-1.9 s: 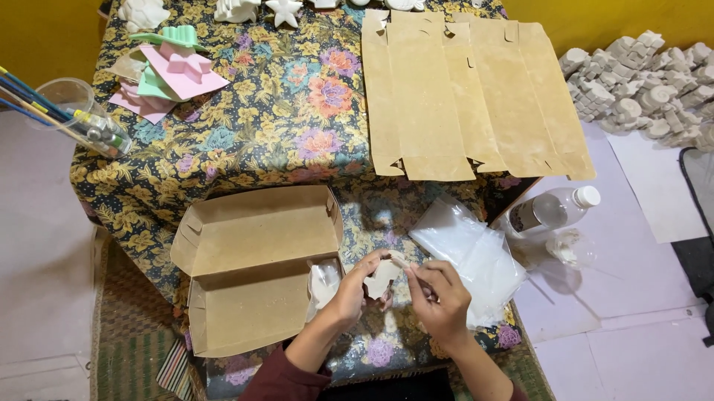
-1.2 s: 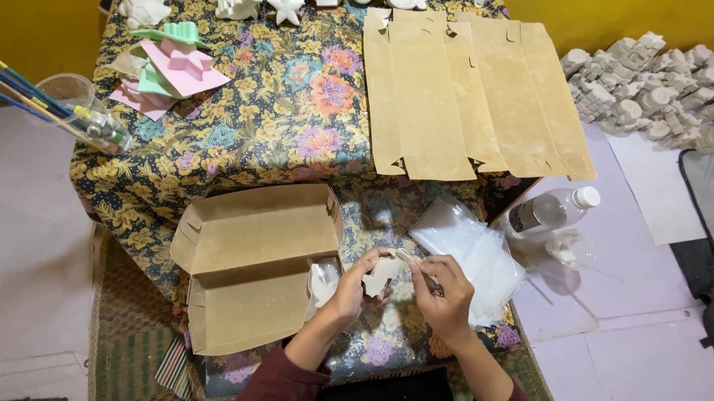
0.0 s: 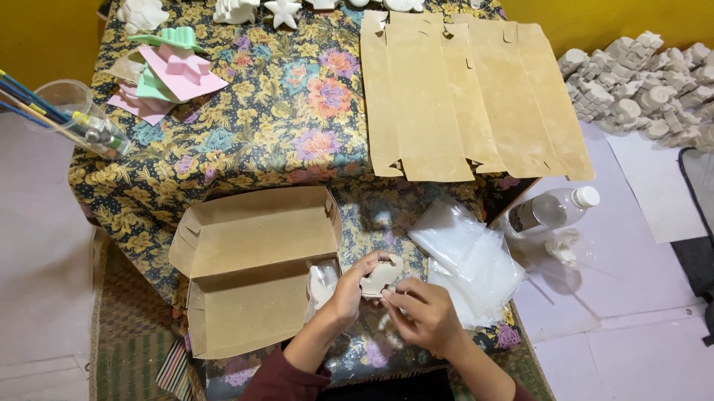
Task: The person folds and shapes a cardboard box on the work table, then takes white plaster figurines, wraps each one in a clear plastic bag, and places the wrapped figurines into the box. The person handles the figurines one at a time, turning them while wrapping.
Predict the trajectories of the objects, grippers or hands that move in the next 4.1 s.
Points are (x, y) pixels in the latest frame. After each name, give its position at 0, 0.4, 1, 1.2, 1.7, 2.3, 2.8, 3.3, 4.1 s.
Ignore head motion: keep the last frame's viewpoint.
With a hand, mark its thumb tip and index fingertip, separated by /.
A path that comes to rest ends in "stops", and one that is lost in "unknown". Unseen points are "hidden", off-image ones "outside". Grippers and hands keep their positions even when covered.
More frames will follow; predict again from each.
white plaster figurine: (382, 275) (382, 274) (389, 260) (392, 260) (402, 273) (398, 257) stops
thin metal scraping tool: (389, 297) (404, 285) (441, 252) (416, 263) (435, 272) (422, 263) (415, 274) (410, 270) (422, 256)
left hand: (375, 260)/(397, 264) (376, 258)/(395, 263) (380, 257)/(390, 244) (382, 260)/(388, 250) (382, 269)/(407, 258) (390, 261)/(402, 244) (387, 261)/(393, 239) stops
right hand: (390, 297)/(389, 296) (399, 289)/(405, 283) (411, 266)/(420, 245) (383, 285)/(400, 235) (411, 289)/(407, 256) (418, 269)/(420, 267) (412, 272)/(414, 272) (409, 267)/(410, 268) (415, 263)/(417, 265)

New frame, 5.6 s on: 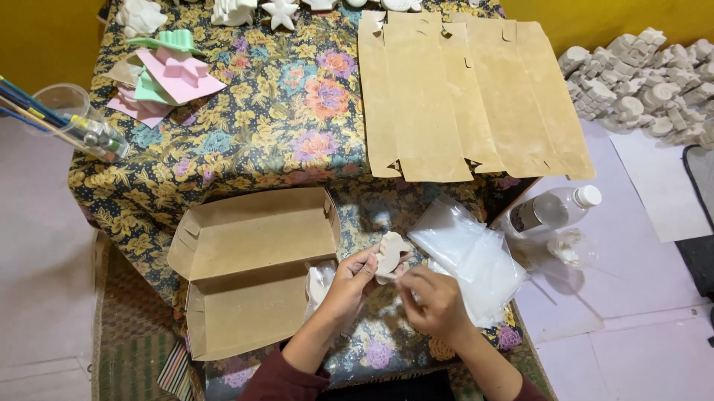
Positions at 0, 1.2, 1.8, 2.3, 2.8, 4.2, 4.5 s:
thin metal scraping tool: (404, 282) (416, 272) (414, 270) (408, 276) (405, 282) (422, 263) (418, 277)
right hand: (403, 280)/(398, 276) (413, 273)/(413, 274) (411, 267)/(412, 268) (404, 277)/(403, 277) (410, 280)/(404, 279) (417, 267)/(422, 270) (414, 275)/(417, 276)

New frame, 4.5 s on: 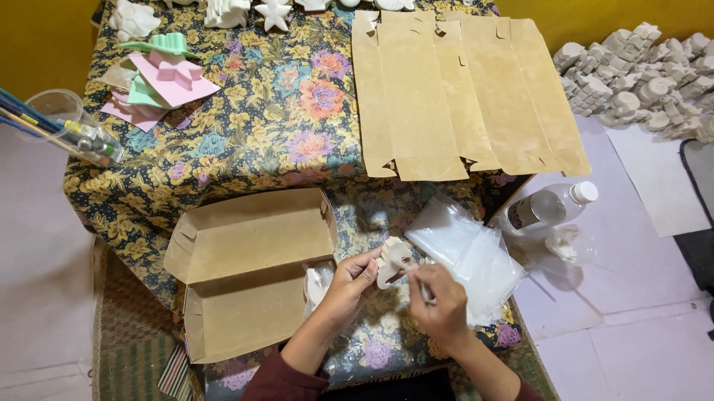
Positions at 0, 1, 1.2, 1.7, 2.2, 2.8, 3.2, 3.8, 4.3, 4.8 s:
thin metal scraping tool: (415, 277) (394, 290) (425, 263) (411, 271) (412, 276) (414, 269) (399, 284) (407, 293) (424, 266) (418, 269)
right hand: (411, 275)/(414, 276) (396, 292)/(391, 293) (420, 269)/(422, 270) (412, 271)/(412, 275) (408, 274)/(411, 275) (410, 271)/(412, 273) (399, 286)/(396, 282) (413, 293)/(408, 294) (422, 271)/(425, 271) (415, 274)/(416, 275)

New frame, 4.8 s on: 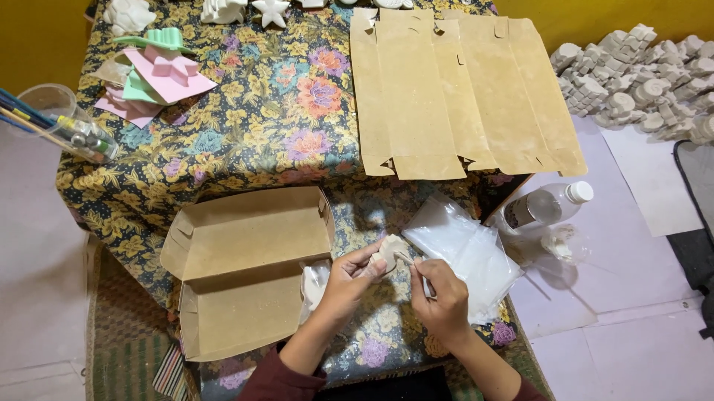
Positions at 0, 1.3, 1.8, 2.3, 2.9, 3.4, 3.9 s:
white plaster figurine: (392, 254) (393, 257) (392, 254) (391, 259) (394, 264) (384, 269) (387, 271)
thin metal scraping tool: (415, 268) (410, 272) (427, 251) (399, 281) (418, 265) (419, 274) (410, 281)
left hand: (388, 265)/(387, 239) (389, 266)/(389, 239) (384, 260)/(388, 240) (377, 258)/(386, 241) (385, 267)/(395, 252) (378, 263)/(394, 265) (379, 262)/(391, 269)
right hand: (413, 273)/(414, 274) (406, 270)/(408, 272) (421, 255)/(422, 260) (407, 283)/(398, 282) (397, 280)/(402, 242) (414, 278)/(414, 262) (407, 287)/(404, 281)

